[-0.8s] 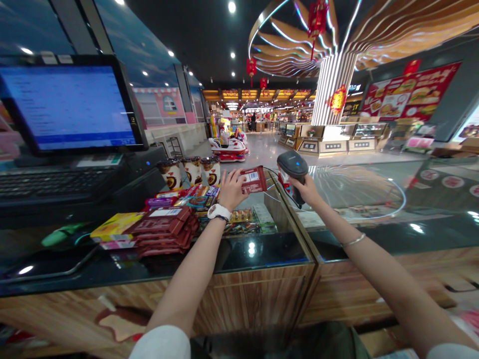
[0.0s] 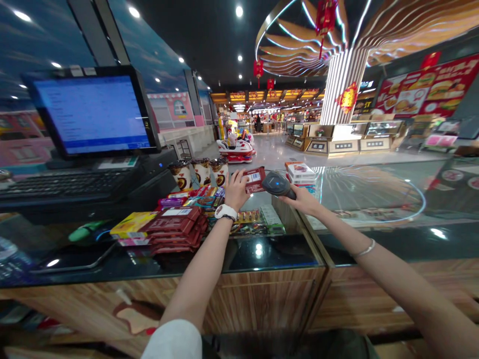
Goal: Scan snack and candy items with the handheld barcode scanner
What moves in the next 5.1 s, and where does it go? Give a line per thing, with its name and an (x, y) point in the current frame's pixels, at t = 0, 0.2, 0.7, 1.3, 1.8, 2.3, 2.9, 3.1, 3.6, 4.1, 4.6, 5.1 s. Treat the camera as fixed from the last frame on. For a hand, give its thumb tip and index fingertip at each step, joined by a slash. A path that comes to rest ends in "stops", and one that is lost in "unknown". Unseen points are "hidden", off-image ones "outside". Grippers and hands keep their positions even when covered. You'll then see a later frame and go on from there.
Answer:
dark red snack packet: (252, 181) (253, 180) (253, 179) (253, 180) (256, 180) (258, 181) (263, 182) (265, 180) (247, 195) (195, 211) (178, 218) (178, 220)
handheld barcode scanner: (278, 185) (278, 186) (277, 185) (282, 185) (285, 203) stops
left hand: (249, 191)/(250, 183) (248, 191)/(251, 181) (247, 191)/(250, 182) (248, 191)/(251, 181) (250, 190)/(252, 182) (253, 192)/(255, 182) (257, 193)/(259, 182) (260, 193)/(261, 181) (240, 211)/(239, 199) (181, 226)/(185, 212) (166, 227)/(171, 217) (164, 236)/(166, 217)
right hand: (278, 198)/(279, 193) (278, 199)/(279, 194) (278, 198)/(279, 192) (284, 197)/(278, 180) (292, 203)/(278, 197) (293, 202)/(279, 197) (289, 197)/(285, 195) (286, 196)/(282, 179) (257, 212)/(252, 180) (200, 229)/(200, 203) (188, 241)/(184, 219) (190, 249)/(185, 219)

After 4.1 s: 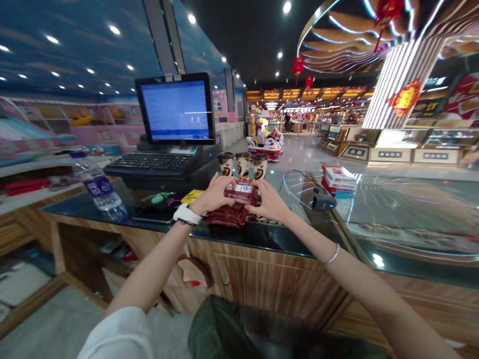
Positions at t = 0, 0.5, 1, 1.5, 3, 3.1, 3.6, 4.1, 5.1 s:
dark red snack packet: (242, 192) (228, 196) (228, 197) (227, 195) (225, 190) stops
white and orange snack box: (339, 175) (339, 175) (339, 175) (339, 175) (339, 175) (339, 175) (339, 175) (341, 167) (340, 165)
left hand: (232, 201)/(235, 191) (220, 201)/(223, 194) (220, 207)/(221, 193) (219, 213)/(219, 200) (315, 194)/(315, 181) (324, 190)/(324, 179) (340, 183)/(336, 169) (340, 181)/(334, 171) (323, 181)/(329, 170)
right hand: (246, 207)/(248, 186) (236, 214)/(234, 197) (236, 222)/(235, 197) (235, 224)/(233, 200) (324, 195)/(323, 177) (332, 190)/(332, 174) (341, 186)/(348, 170) unknown

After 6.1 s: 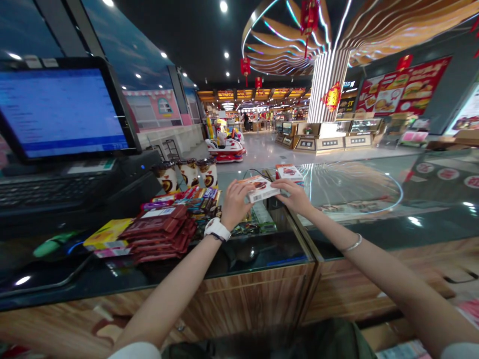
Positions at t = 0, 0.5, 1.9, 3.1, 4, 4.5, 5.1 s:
handheld barcode scanner: (274, 201) (274, 201) (276, 197) (285, 178) (274, 187) (279, 185) (279, 201)
white and orange snack box: (260, 188) (262, 190) (253, 185) (247, 182) (243, 180) stops
left hand: (252, 198)/(256, 192) (251, 193)/(253, 189) (241, 189)/(244, 184) (234, 187)/(239, 184) (229, 188)/(235, 184) stops
right hand: (275, 193)/(269, 189) (273, 192)/(270, 185) (281, 201)/(272, 193) (286, 192)/(293, 195) (277, 201)/(280, 201) (280, 201)/(278, 198) (282, 201)/(271, 196)

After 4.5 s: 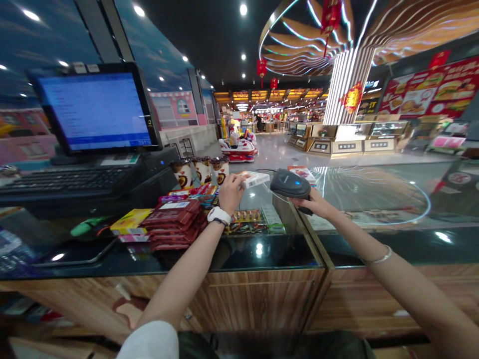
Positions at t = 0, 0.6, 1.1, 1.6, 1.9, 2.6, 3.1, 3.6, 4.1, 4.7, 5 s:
handheld barcode scanner: (290, 185) (289, 202) (289, 207) stops
white and orange snack box: (254, 179) (255, 180) (257, 181) (262, 185) (255, 204) (251, 211) (243, 191) (239, 189) stops
left hand: (240, 186)/(246, 182) (241, 186)/(246, 182) (244, 187)/(248, 184) (250, 190)/(255, 185) (245, 213)/(252, 201) (250, 234)/(251, 226) (242, 203)/(244, 204) (238, 201)/(239, 198) (250, 201)/(252, 193) (293, 183)/(296, 183) (287, 181)/(291, 182)
right hand: (290, 201)/(288, 199) (292, 202)/(281, 197) (292, 208)/(281, 203) (271, 194)/(265, 178) (264, 210)/(254, 200) (258, 235)/(251, 224) (251, 209)/(240, 199) (248, 208)/(237, 197) (259, 199)/(248, 186) (312, 179)/(308, 169) (307, 188)/(310, 169)

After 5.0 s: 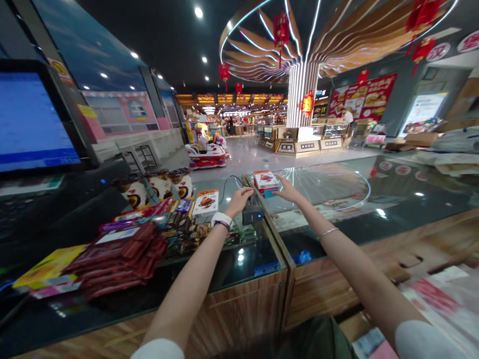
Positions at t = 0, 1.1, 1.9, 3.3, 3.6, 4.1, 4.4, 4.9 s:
handheld barcode scanner: (253, 213) (253, 213) (253, 213) (265, 202) (270, 196) (275, 173) (257, 187) (250, 192)
white and orange snack box: (266, 179) (268, 180) (247, 190) (238, 193) (235, 192) (229, 190) (224, 188) (222, 187)
left hand: (252, 191)/(256, 191) (260, 191)/(265, 180) (237, 196)/(241, 189) (226, 198)/(229, 192) (223, 197)/(227, 191) (216, 195)/(222, 189) (210, 195)/(216, 187) (209, 195)/(214, 187)
right hand: (273, 193)/(274, 175) (275, 184)/(272, 178) (256, 193)/(252, 187) (273, 203)/(261, 198) (280, 199)/(268, 193) (269, 187)/(269, 187) (264, 199)/(264, 199) (258, 205)/(255, 202)

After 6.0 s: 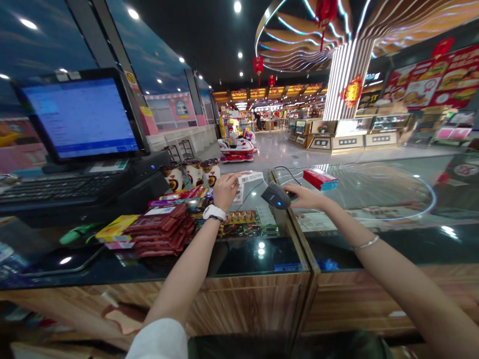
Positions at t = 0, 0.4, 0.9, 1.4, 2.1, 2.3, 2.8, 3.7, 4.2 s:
handheld barcode scanner: (277, 196) (291, 200) (299, 201) stops
white and orange snack box: (250, 177) (257, 182) (262, 182) (269, 185) (245, 188) (237, 189) (235, 193) (232, 190) (231, 190)
left hand: (235, 183)/(242, 176) (244, 186)/(249, 179) (248, 186)/(252, 180) (255, 189)/(259, 182) (234, 198)/(240, 196) (228, 197)/(235, 197) (229, 203)/(234, 203) (241, 209)/(237, 196) (237, 209)/(238, 196)
right hand: (286, 206)/(277, 195) (300, 204)/(288, 198) (303, 191)/(290, 182) (281, 190)/(274, 182) (255, 205)/(249, 198) (249, 204)/(238, 199) (251, 212)/(243, 203) (246, 214)/(238, 199) (246, 214)/(237, 199)

